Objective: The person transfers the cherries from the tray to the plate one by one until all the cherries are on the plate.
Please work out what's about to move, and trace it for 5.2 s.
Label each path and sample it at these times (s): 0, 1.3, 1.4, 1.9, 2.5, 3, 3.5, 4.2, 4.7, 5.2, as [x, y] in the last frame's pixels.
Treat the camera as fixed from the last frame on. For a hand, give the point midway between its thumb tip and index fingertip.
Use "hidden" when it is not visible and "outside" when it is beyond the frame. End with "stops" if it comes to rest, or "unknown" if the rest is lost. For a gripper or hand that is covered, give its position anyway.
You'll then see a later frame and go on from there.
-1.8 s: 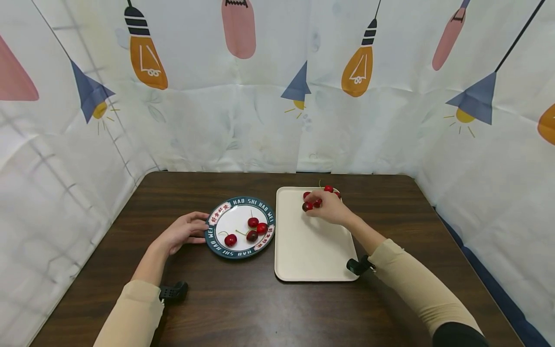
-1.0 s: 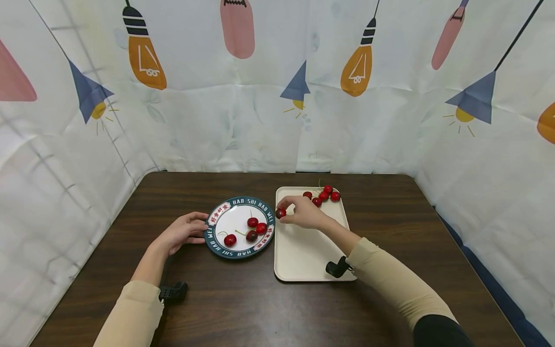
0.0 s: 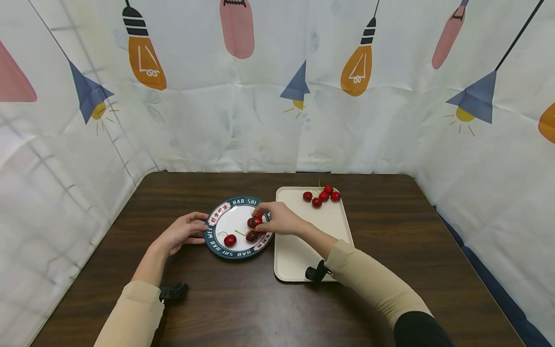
dark red cherry: [258, 221] [239, 229] stops
right hand: [244, 224] [257, 222] [262, 222] [284, 216] [308, 210] [322, 203] [328, 197] [327, 196] [325, 201] [328, 203]

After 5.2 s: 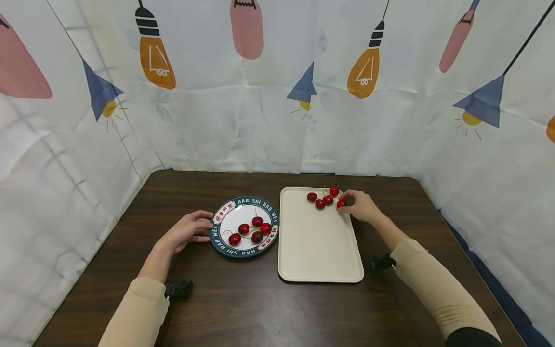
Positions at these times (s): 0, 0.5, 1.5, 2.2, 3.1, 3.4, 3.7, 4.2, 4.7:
red cherry: [341, 204] [342, 204] [315, 203] [292, 207] [264, 218] [258, 222] [256, 224] stops
right hand: [332, 205] [334, 205] [306, 205] [281, 210] [252, 222] [246, 226] [246, 226] [252, 224] [275, 216]

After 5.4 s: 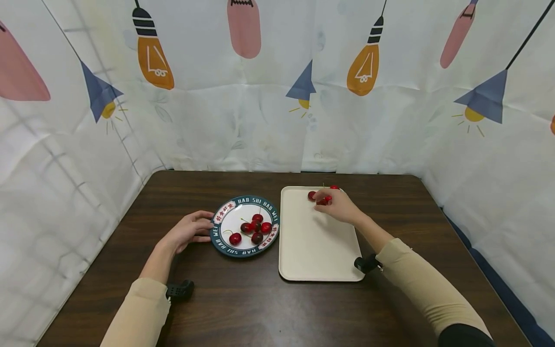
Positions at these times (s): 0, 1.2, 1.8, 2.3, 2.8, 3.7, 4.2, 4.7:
bright red cherry: [334, 187] [334, 190] [332, 192] [331, 196] [332, 192] [301, 200] [279, 214] [261, 222]
right hand: [307, 205] [329, 189] [325, 193] [323, 197] [325, 193] [291, 204] [268, 217] [250, 227]

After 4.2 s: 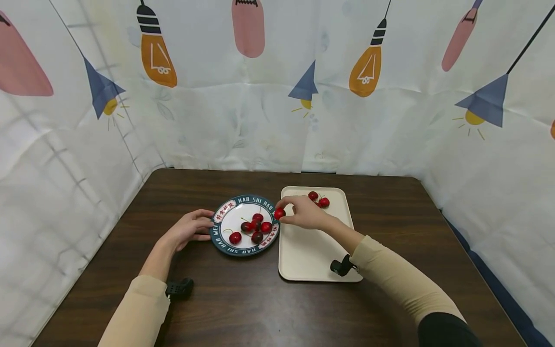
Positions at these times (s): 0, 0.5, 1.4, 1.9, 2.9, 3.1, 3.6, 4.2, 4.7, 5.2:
bright red cherry: [279, 214] [262, 221] [247, 229] [245, 235] stops
right hand: [269, 216] [250, 226] [236, 233] [233, 235] [277, 219] [284, 216] [302, 210] [315, 202] stops

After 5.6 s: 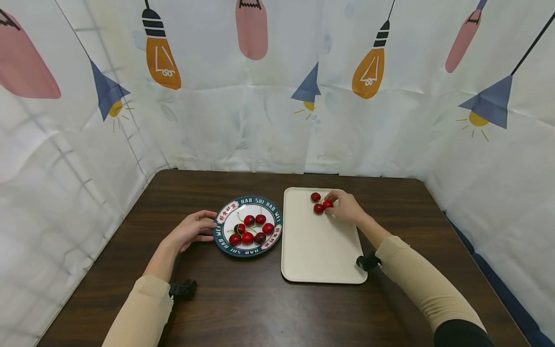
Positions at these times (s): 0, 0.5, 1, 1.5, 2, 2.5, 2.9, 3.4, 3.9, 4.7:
red cherry: [328, 204] [333, 203] [334, 196] [322, 195] [309, 198] [297, 204] [288, 208] [276, 213] [264, 219] [255, 228]
right hand: [318, 207] [324, 205] [324, 198] [312, 197] [299, 200] [286, 206] [277, 211] [265, 216] [251, 223] [260, 218]

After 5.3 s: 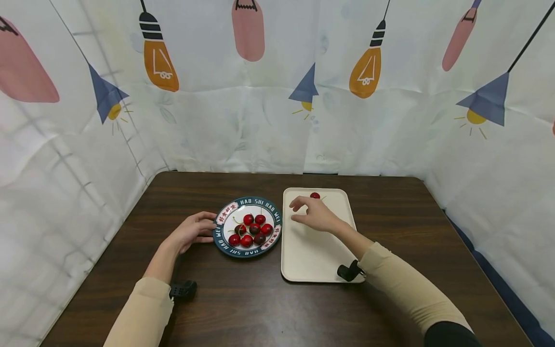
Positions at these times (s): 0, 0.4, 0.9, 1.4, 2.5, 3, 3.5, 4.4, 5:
deep red cherry: [318, 208] [318, 208] [318, 208] [319, 206] [319, 207] [318, 209] [319, 211] [300, 207] [285, 209]
right hand: [283, 214] [295, 210] [305, 207] [311, 206] [311, 210] [310, 213] [310, 214] [292, 210] [275, 213]

